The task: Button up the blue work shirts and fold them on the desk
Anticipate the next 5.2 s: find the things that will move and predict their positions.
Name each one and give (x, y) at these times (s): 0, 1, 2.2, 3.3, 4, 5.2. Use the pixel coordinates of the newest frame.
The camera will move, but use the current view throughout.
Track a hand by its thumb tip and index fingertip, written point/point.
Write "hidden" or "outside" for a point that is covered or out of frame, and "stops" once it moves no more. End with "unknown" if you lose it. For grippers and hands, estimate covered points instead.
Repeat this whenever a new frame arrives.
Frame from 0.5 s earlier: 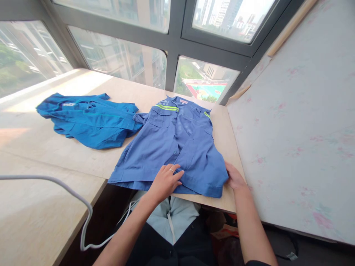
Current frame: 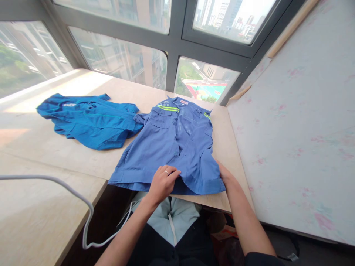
left hand: (175, 174)/(181, 172) (162, 172)/(170, 172) (158, 126)/(156, 120) (165, 127)/(166, 124) (189, 141)/(186, 141) (178, 151)/(172, 140)

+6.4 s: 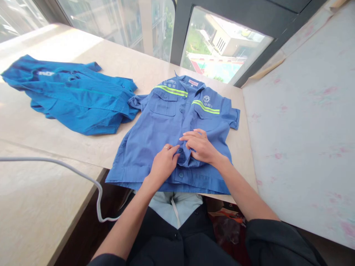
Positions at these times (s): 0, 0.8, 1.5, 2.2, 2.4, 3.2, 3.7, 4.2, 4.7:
left hand: (178, 154)/(179, 147) (182, 161)/(180, 159) (177, 176)/(175, 182) (176, 162)/(174, 161) (178, 158)/(179, 158) (173, 156)/(176, 158) (176, 158)/(177, 158) stops
right hand: (190, 147)/(185, 150) (190, 151)/(184, 155) (191, 150)/(186, 153) (181, 157)/(179, 158) (185, 157)/(180, 156) (184, 151)/(173, 152) (189, 148)/(188, 149) (183, 161)/(178, 159) (178, 158)/(180, 161)

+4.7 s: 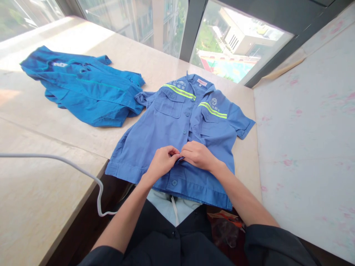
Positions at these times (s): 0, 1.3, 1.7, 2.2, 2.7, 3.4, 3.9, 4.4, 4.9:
right hand: (181, 156)/(182, 158) (182, 156)/(180, 156) (181, 157)/(180, 156) (184, 157)/(184, 156) (187, 157)/(183, 155) (187, 157)/(184, 149) (187, 157)/(183, 148) stops

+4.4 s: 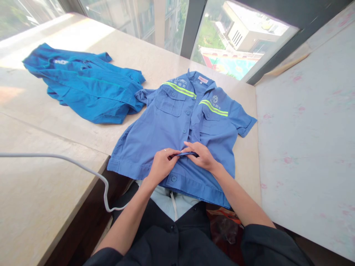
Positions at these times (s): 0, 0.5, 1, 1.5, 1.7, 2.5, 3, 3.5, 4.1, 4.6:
left hand: (177, 156)/(182, 153) (179, 155)/(183, 154) (178, 153)/(181, 153) (178, 153)/(181, 153) (178, 154)/(181, 154) (180, 154)/(181, 154) (177, 152)/(177, 155) (172, 158)/(174, 151) (154, 167)/(152, 151) (123, 146)/(122, 143)
right hand: (187, 154)/(183, 142) (186, 152)/(181, 142) (186, 150)/(184, 138) (181, 159)/(179, 158) (181, 156)/(179, 158) (181, 156)/(180, 158) (181, 157)/(180, 160) (182, 155)/(183, 161) (202, 177)/(204, 162) (221, 169)/(222, 164)

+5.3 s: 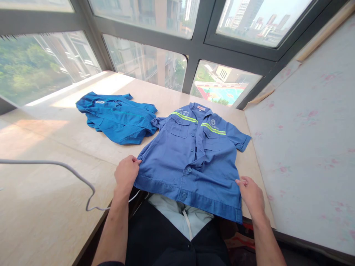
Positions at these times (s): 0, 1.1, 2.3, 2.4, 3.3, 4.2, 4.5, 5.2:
left hand: (139, 160)/(137, 164) (153, 158)/(152, 154) (190, 152)/(192, 151) (190, 152)/(192, 151) (188, 151)/(192, 151) (192, 153)/(192, 149) (191, 151)/(192, 152) (190, 148)/(193, 151)
right hand: (237, 179)/(239, 176) (236, 169)/(235, 162) (204, 132)/(194, 130) (205, 128)/(194, 124) (209, 110)/(205, 110) (202, 153)/(194, 152) (199, 149)/(196, 152) (196, 150)/(192, 153)

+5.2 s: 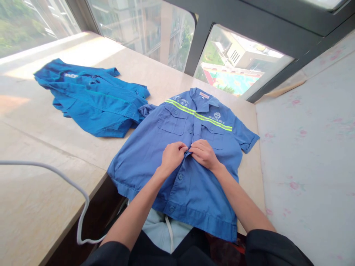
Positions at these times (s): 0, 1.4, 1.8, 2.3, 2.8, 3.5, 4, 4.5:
right hand: (192, 151)/(187, 153) (190, 151)/(187, 151) (190, 150)/(186, 151) (191, 150)/(187, 148) (191, 150)/(187, 148) (194, 146)/(192, 144) (191, 155)/(189, 154) (187, 153)/(189, 155)

